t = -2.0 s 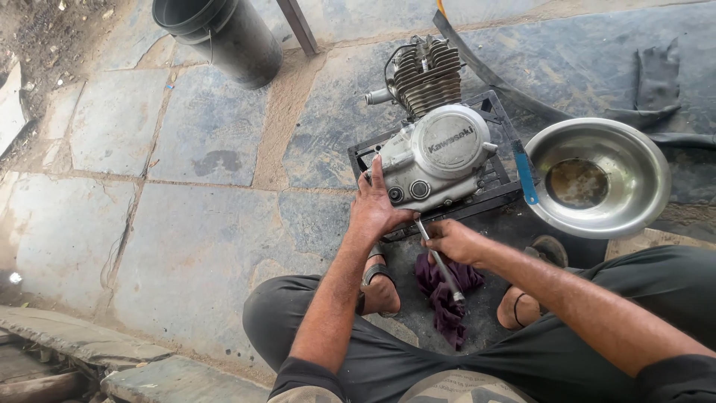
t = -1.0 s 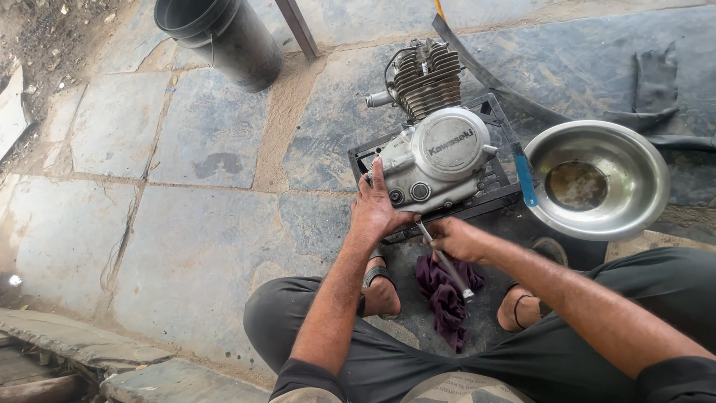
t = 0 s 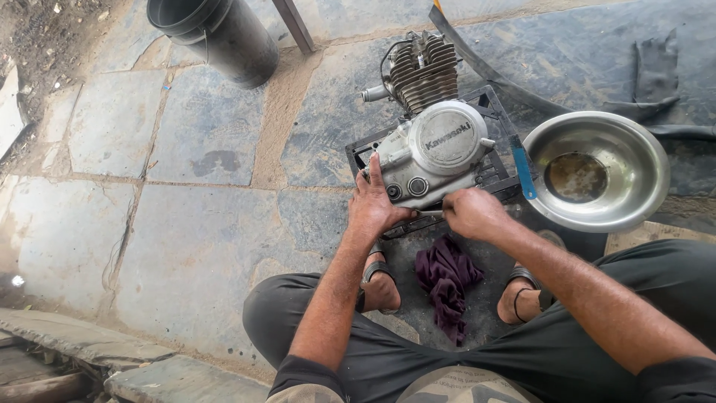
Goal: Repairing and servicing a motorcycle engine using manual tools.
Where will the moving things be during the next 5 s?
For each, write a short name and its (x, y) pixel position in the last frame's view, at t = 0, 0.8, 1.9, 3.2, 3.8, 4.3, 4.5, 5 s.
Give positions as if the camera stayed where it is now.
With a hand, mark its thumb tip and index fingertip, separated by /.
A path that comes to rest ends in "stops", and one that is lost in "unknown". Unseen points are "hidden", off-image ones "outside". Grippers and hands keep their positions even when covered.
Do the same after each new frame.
silver ring spanner: (468, 212) (460, 228) (452, 243) (458, 238) (441, 256) (450, 245) (440, 254) (455, 243)
right hand: (449, 214)/(449, 213) (442, 224)/(439, 221) (431, 231)/(430, 231) (438, 232)/(434, 227) (433, 249)/(422, 238) (437, 235)/(436, 233) (432, 247)/(423, 238) (438, 233)/(442, 231)

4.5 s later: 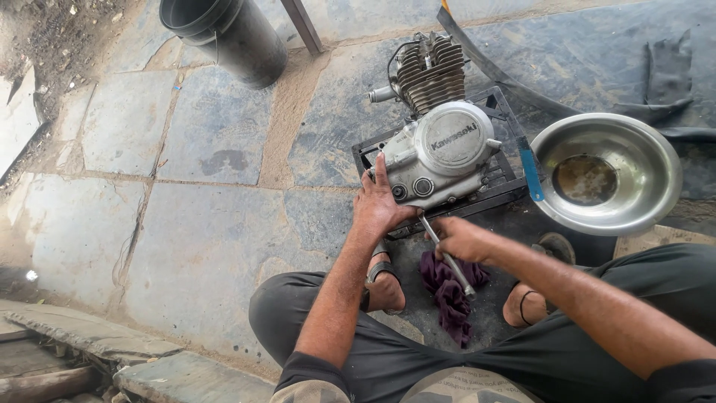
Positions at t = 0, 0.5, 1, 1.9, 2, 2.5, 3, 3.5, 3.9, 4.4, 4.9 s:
silver ring spanner: (445, 254) (460, 243) (473, 211) (471, 218) (474, 214) (469, 232) (430, 250) (476, 214) (481, 202) (403, 242) (417, 250)
left hand: (421, 214)/(377, 152) (423, 215)/(378, 151) (422, 214)/(379, 151) (421, 212)/(379, 152) (421, 211)/(379, 152) (426, 210)/(382, 149) (431, 205)/(387, 146) (423, 196)/(386, 143) (427, 206)/(385, 146) stops
right hand: (437, 247)/(429, 238) (443, 233)/(448, 231) (452, 219)/(449, 214) (449, 218)/(452, 212) (450, 218)/(451, 212) (450, 227)/(453, 223) (426, 237)/(424, 239) (455, 212)/(455, 210) (454, 203)/(465, 202) (427, 241)/(430, 234) (415, 236)/(413, 237)

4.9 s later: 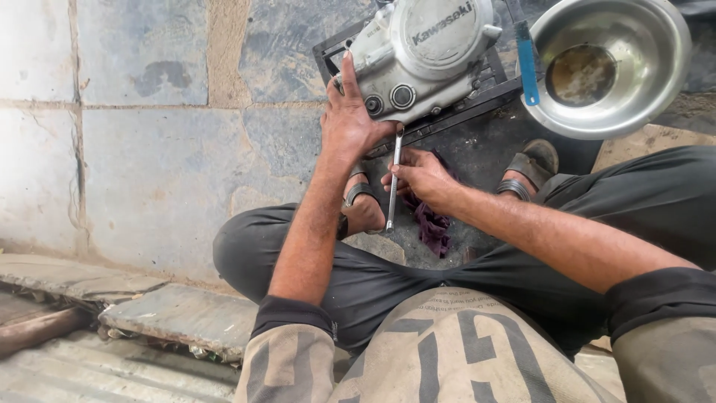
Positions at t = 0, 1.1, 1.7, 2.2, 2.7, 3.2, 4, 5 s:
silver ring spanner: (395, 179) (412, 175) (459, 130) (464, 117) (463, 133) (454, 157) (444, 166) (437, 164)
left hand: (404, 128)/(344, 48) (401, 127)/(344, 54) (400, 127)/(347, 50) (402, 128)/(348, 52) (403, 137)/(345, 61) (404, 140)/(342, 63) (403, 140)/(343, 64) (404, 137)/(349, 63)
right hand: (391, 165)/(389, 165) (407, 161)/(406, 165) (432, 131)/(431, 126) (435, 125)/(436, 119) (431, 137)/(434, 132) (422, 146)/(424, 144) (412, 144)/(416, 157) (413, 145)/(415, 159)

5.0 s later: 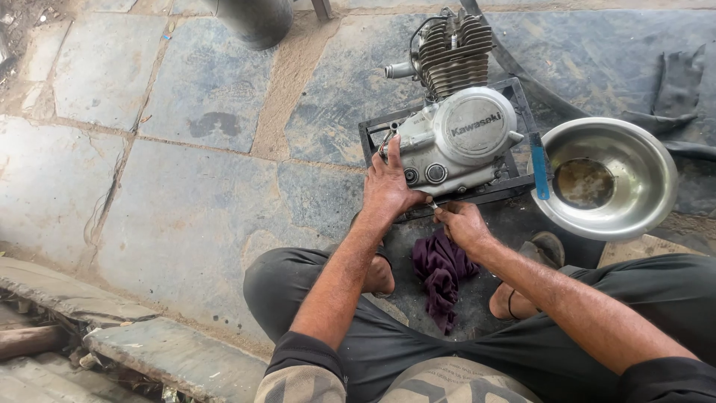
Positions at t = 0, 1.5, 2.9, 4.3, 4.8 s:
silver ring spanner: (454, 231) (441, 192) (447, 202) (450, 188) (420, 228)
left hand: (429, 201)/(395, 133) (398, 181)/(392, 183) (400, 196)/(402, 194) (398, 180)/(402, 180) (401, 180)/(398, 179)
right hand: (435, 210)/(435, 222) (427, 193)/(432, 190) (449, 207)/(448, 203) (442, 188)/(439, 186) (415, 216)/(409, 216)

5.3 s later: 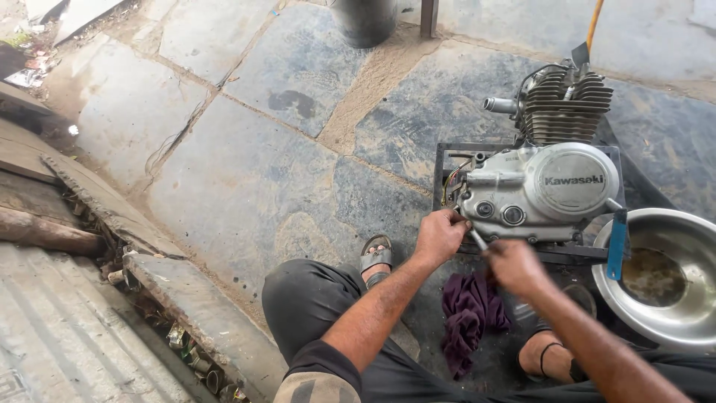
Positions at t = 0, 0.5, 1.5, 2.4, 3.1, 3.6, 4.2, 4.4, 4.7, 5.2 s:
silver ring spanner: (496, 266) (507, 249) (464, 279) (504, 256) (503, 249) (490, 257) (502, 253) (486, 271) (472, 277) (460, 270)
right hand: (482, 256)/(480, 254) (497, 244)/(497, 240) (466, 271)/(460, 262) (496, 255)/(489, 246) (492, 249)/(487, 245) (482, 252)/(477, 247) (491, 253)/(490, 249) (477, 260)/(471, 255) (460, 267)/(457, 266) (458, 272)/(453, 271)

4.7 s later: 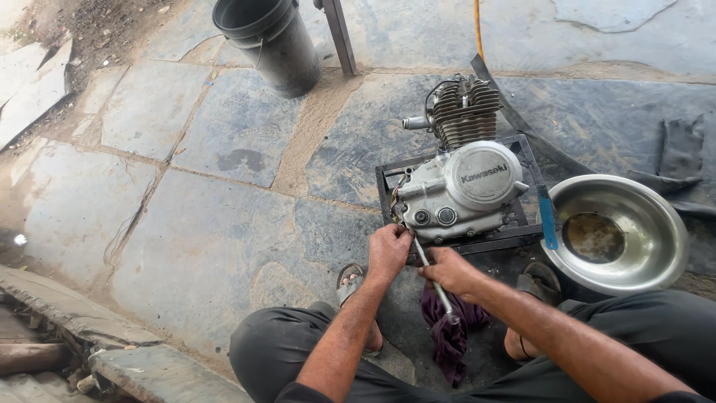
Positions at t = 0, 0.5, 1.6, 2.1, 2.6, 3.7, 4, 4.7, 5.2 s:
silver ring spanner: (432, 275) (421, 271) (456, 244) (438, 269) (420, 277) (459, 246) (428, 276) (454, 249) (427, 279)
right hand: (419, 269)/(417, 269) (418, 274)/(415, 275) (447, 243)/(448, 243) (431, 265)/(423, 261) (416, 274)/(408, 261) (445, 244)/(444, 243) (424, 270)/(417, 263) (443, 245)/(441, 244) (426, 274)/(418, 265)

